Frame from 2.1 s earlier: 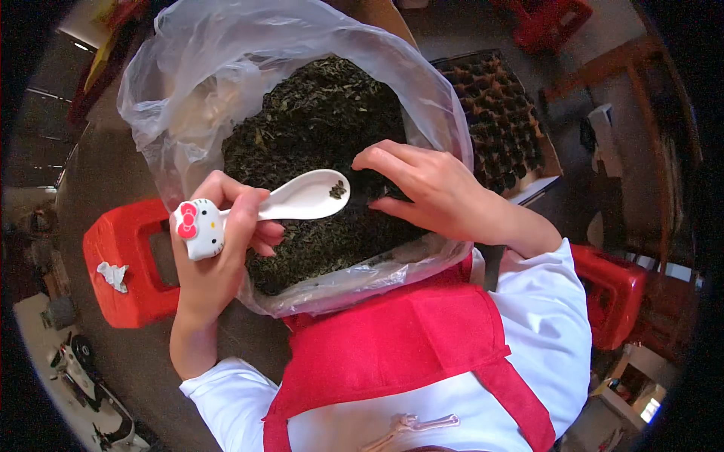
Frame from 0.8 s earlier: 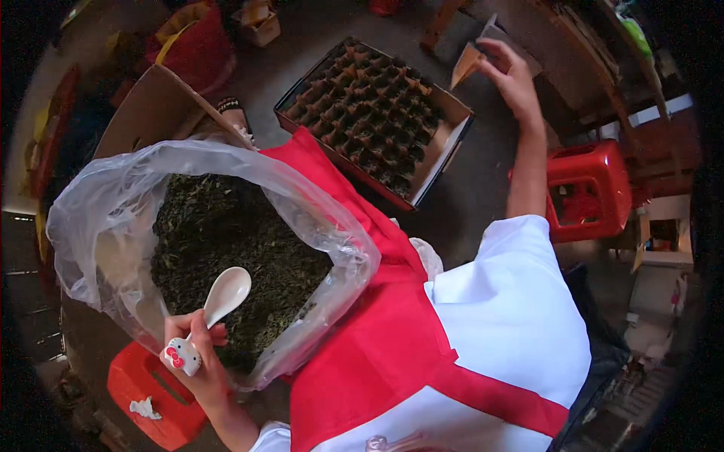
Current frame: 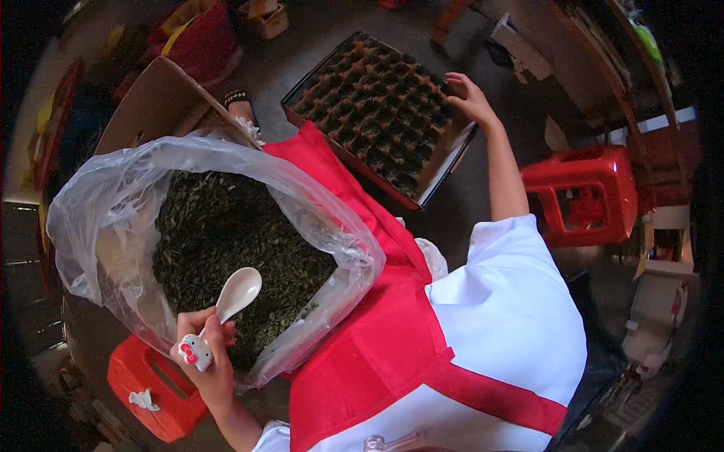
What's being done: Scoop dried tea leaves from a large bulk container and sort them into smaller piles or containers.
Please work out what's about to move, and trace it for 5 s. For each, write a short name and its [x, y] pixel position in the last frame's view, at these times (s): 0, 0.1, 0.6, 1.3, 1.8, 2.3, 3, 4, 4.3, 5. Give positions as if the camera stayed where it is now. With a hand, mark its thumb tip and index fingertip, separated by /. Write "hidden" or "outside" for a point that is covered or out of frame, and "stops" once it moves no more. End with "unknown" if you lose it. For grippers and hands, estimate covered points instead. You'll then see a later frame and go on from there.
white Hello Kitty ceramic spoon: [222, 312] [220, 305] [260, 266] [265, 283] [261, 282] [271, 277] [276, 275] [233, 293] [230, 303] [228, 305]
small kraft paper pouch: hidden hidden hidden hidden hidden hidden hidden [319, 227] [316, 246] [284, 243]
left hand: [209, 315]/[212, 314] [214, 311]/[214, 309] [264, 276]/[258, 269] [264, 277]/[277, 278] [254, 278]/[267, 271] [261, 274]/[275, 270] [265, 277]/[277, 269] [216, 298]/[226, 291] [213, 307]/[223, 300] [211, 307]/[222, 300]
right hand: [448, 97]/[446, 76] [452, 94]/[450, 74] [422, 49]/[420, 35] [252, 40]/[239, 36] [161, 193]/[139, 193] [187, 195]/[173, 196] [169, 203]/[152, 209] [336, 219]/[330, 211] [348, 236]/[329, 231] [304, 254]/[292, 244]

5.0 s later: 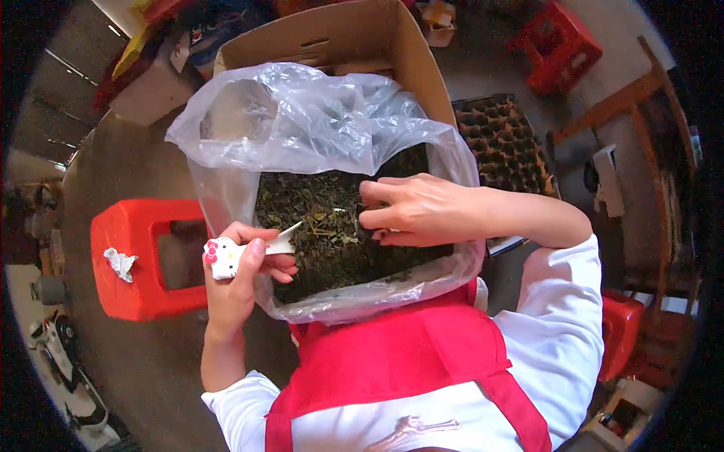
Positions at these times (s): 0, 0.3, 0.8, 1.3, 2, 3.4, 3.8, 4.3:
white Hello Kitty ceramic spoon: [275, 244] [275, 242] [297, 242] [296, 240] [332, 224] [255, 231] [244, 237] [253, 239]
small kraft paper pouch: [373, 220] [367, 219] [374, 229] [381, 231] [378, 237] [583, 209] [544, 236] [511, 245]
left hand: [257, 234]/[270, 234] [259, 234]/[271, 233] [290, 235]/[298, 234] [311, 237]/[292, 238] [364, 233]/[339, 227] [233, 220]/[237, 222] [227, 231]/[233, 231] [235, 232]/[239, 233]
right hand: [385, 243]/[382, 226] [381, 241]/[375, 226] [385, 251]/[379, 229] [380, 252]/[381, 224] [382, 256]/[377, 227] [563, 243]/[589, 182] [541, 246]/[554, 224] [504, 252]/[517, 233]

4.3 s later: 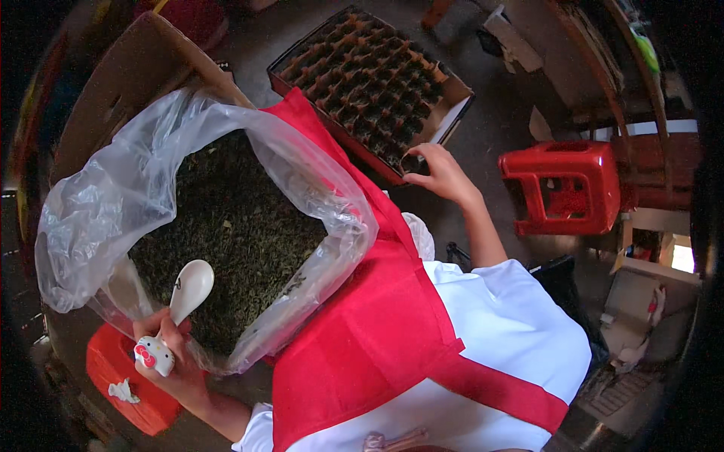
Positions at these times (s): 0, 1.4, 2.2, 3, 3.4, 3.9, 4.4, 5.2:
white Hello Kitty ceramic spoon: [178, 312] [230, 241] [209, 274] [169, 320] [174, 324] [191, 322] [183, 307] [209, 255]
small kraft paper pouch: hidden hidden [128, 79] [273, 258] [254, 253] [251, 264] [254, 258] [262, 250]
left hand: [161, 317]/[167, 314] [230, 228]/[245, 232] [199, 268]/[213, 259] [159, 321]/[168, 309] [166, 326]/[175, 315] [184, 315]/[192, 313] [195, 296]/[191, 307] [229, 258]/[209, 259]
right hand: [409, 176]/[413, 151] [163, 90]/[142, 94] [141, 54]/[113, 54] [283, 271]/[267, 252] [267, 269]/[253, 247] [263, 280]/[239, 256] [262, 277]/[240, 252] [267, 268]/[243, 246]

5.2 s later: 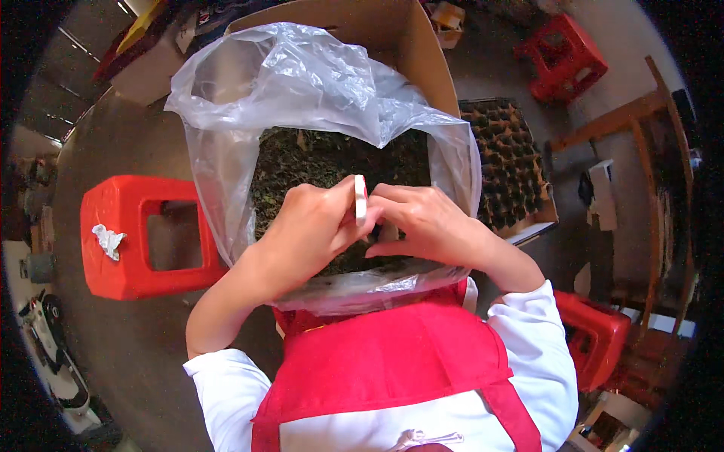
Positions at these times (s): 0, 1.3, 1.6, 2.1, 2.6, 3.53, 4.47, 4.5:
white Hello Kitty ceramic spoon: [361, 203] [295, 204] [287, 202] [290, 202] [297, 205] [390, 217] [363, 228] [364, 228]
small kraft paper pouch: [385, 231] [390, 210] [435, 187] [532, 235] [506, 239] hidden hidden hidden
left hand: [376, 217]/[356, 206] [292, 199]/[288, 202] [274, 197]/[275, 196] [272, 197]/[275, 193] [280, 198]/[280, 193] [397, 213]/[394, 219] [361, 222]/[364, 225] [362, 223]/[365, 227]
right hand: [375, 245]/[374, 218] [388, 233]/[384, 197] [434, 219]/[442, 163] [530, 241]/[542, 225] [500, 240]/[510, 230] [382, 50]/[373, 45] [284, 86]/[265, 81] [284, 86]/[266, 82]

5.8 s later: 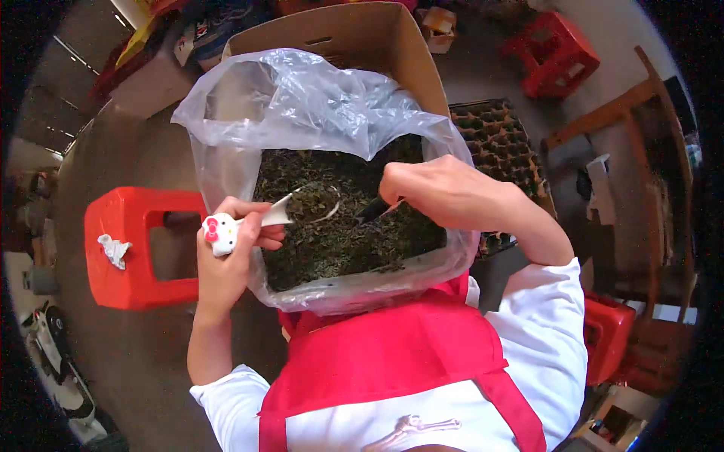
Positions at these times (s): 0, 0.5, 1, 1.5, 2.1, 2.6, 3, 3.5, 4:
white Hello Kitty ceramic spoon: [271, 216] [255, 212] [267, 225] [309, 227] [333, 206] [366, 194] [326, 223] [322, 240] [301, 221]
small kraft paper pouch: [378, 209] [349, 223] [346, 210] [351, 226] [372, 224] [382, 221] [380, 202] [379, 196] [382, 206]
left hand: [257, 213]/[266, 211] [231, 208]/[242, 206] [250, 220]/[259, 219] [317, 224]/[309, 225] [346, 206]/[322, 207] [374, 201]/[351, 198] [339, 222]/[318, 218] [323, 234]/[316, 239] [289, 215]/[288, 215]
right hand: [410, 205]/[397, 197] [358, 228]/[347, 218] [356, 226]/[349, 214] [362, 241]/[361, 224] [370, 239]/[357, 218] [378, 231]/[364, 204] [387, 219]/[373, 185] [391, 213]/[374, 177] [390, 220]/[373, 185]

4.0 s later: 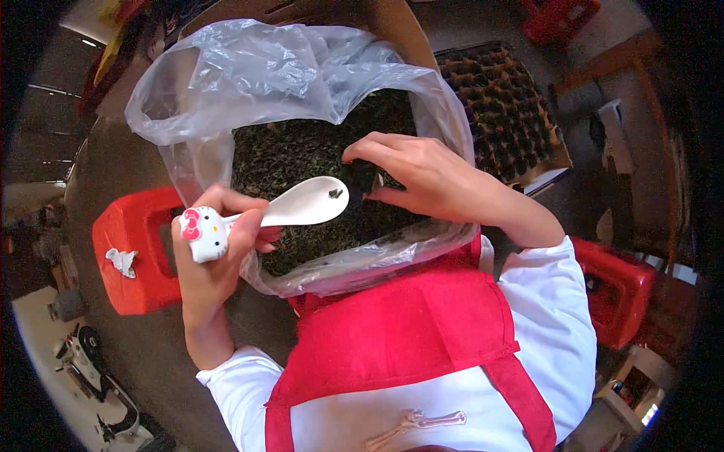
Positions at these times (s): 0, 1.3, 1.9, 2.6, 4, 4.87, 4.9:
white Hello Kitty ceramic spoon: [271, 212] [280, 210] [325, 177] [326, 201] [329, 209] stops
small kraft paper pouch: [366, 179] [515, 180] hidden hidden hidden hidden hidden
small kraft paper pouch: hidden hidden hidden hidden [340, 3] [321, 40] [321, 40]
small kraft paper pouch: hidden hidden hidden hidden [365, 19] [352, 58] [352, 59]
left hand: [256, 209]/[258, 208] [278, 207]/[271, 208] [325, 186]/[322, 178] [320, 194]/[325, 197] [323, 205]/[328, 204] stops
right hand: [378, 193]/[353, 157] [513, 188]/[521, 167] [519, 145]/[520, 124] [330, 35]/[320, 32] outside [332, 27]/[315, 18] [332, 29]/[317, 19]

